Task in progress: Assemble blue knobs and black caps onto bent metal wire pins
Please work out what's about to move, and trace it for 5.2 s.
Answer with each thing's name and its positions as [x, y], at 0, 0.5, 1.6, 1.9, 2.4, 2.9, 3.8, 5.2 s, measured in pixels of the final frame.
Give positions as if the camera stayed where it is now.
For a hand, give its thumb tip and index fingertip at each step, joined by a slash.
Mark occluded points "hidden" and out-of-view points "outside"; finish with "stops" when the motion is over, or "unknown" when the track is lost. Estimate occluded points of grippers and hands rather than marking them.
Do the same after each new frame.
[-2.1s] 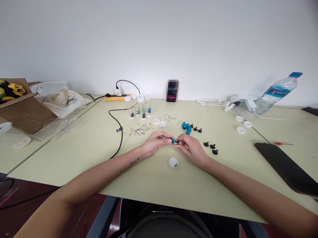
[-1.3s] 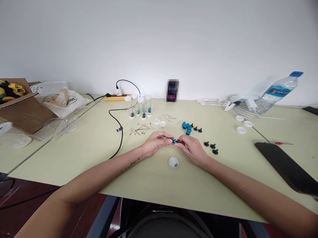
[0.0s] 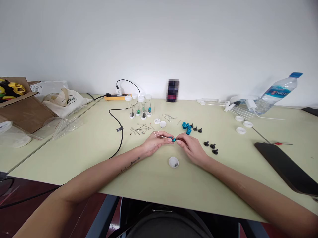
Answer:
left hand: [172, 140]/[171, 137] [172, 140]/[171, 137] [172, 140]/[171, 137] [172, 141]/[172, 137] [172, 140]/[172, 137] [172, 140]/[172, 137] [174, 137]/[174, 134] [175, 139]/[179, 128]
right hand: [178, 140]/[178, 142] [178, 140]/[179, 147] [177, 141]/[178, 143] [177, 141]/[179, 144] [176, 142]/[178, 142] [176, 142]/[177, 141] [185, 118]/[184, 117] [178, 90]/[180, 92]

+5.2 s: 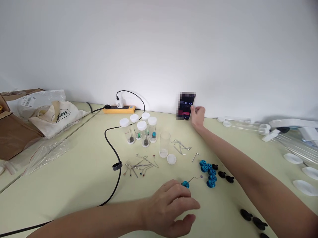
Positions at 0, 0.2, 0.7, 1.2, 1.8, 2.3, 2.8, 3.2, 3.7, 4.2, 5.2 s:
left hand: [192, 219]/[203, 207] [191, 219]/[202, 209] [191, 221]/[201, 216] outside unknown
right hand: [192, 106]/[195, 108] [192, 106]/[195, 109] [201, 108]/[200, 111] unknown

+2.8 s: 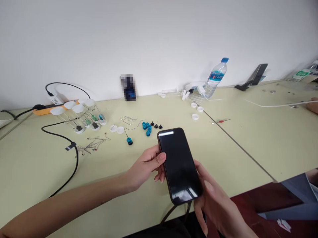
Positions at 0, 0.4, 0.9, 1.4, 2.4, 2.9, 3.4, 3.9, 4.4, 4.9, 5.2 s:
black smartphone with brown strap: [179, 165] [175, 168] [174, 173] stops
left hand: [169, 154]/[170, 160] [167, 162]/[169, 149] [164, 164]/[161, 137] [164, 172]/[161, 136] [164, 178]/[159, 136] [164, 180]/[159, 137] [163, 177]/[159, 136] stops
right hand: [199, 181]/[186, 158] [179, 193]/[175, 158] [183, 203]/[176, 160] [174, 211]/[178, 159] [177, 204]/[177, 160] [178, 193]/[175, 160] [182, 205]/[177, 160] [182, 204]/[177, 160] [181, 203]/[176, 159] [181, 203]/[176, 160] [182, 188]/[175, 160]

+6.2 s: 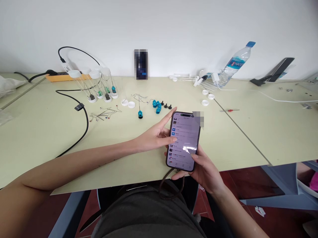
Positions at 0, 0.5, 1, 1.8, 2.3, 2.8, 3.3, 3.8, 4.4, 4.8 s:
left hand: [179, 139]/[174, 109] [177, 142]/[173, 109] [179, 144]/[173, 109] [174, 140]/[174, 109] [174, 140]/[174, 108] [175, 140]/[175, 108] [174, 140]/[175, 108] [174, 141]/[175, 108] [178, 139]/[177, 111] [177, 132]/[176, 112]
right hand: [190, 152]/[185, 132] [190, 154]/[185, 133] [190, 154]/[185, 133] [189, 165]/[186, 133] [190, 165]/[182, 136] [189, 153]/[180, 136] [189, 151]/[181, 136] [189, 153]/[181, 137] [188, 155]/[181, 136] [187, 157]/[181, 135]

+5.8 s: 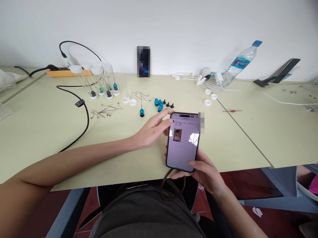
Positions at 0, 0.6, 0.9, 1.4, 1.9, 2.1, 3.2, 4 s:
left hand: [175, 118]/[179, 117] [174, 114]/[181, 118] [175, 118]/[182, 110] [176, 119]/[182, 107] [175, 120]/[181, 107] [175, 120]/[181, 107] [176, 132]/[182, 111] [176, 133]/[183, 112]
right hand: [189, 160]/[181, 136] [188, 161]/[180, 137] [191, 154]/[182, 136] [190, 165]/[183, 135] [189, 154]/[182, 136] [189, 154]/[183, 136] [189, 157]/[183, 136] [189, 164]/[183, 136]

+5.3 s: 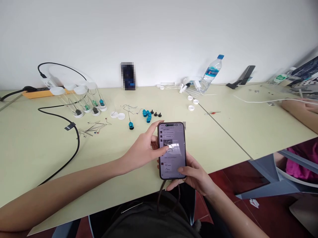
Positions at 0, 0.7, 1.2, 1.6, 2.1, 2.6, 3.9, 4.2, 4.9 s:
black smartphone with brown strap: [172, 151] [174, 152] [187, 159] [199, 146] [210, 140] [184, 152] [179, 150] [178, 151] [176, 149]
left hand: [170, 147]/[165, 122] [163, 146]/[167, 120] [193, 169]/[191, 134] [212, 155]/[203, 135] [219, 146]/[208, 129] [179, 140]/[194, 145] [169, 139]/[170, 123] [168, 141]/[167, 121] unknown
right hand: [178, 170]/[171, 143] [186, 150]/[168, 149] [186, 149]/[183, 169] [210, 139]/[195, 142] [242, 148]/[214, 139] [208, 153]/[184, 143] [183, 164]/[177, 143] stops

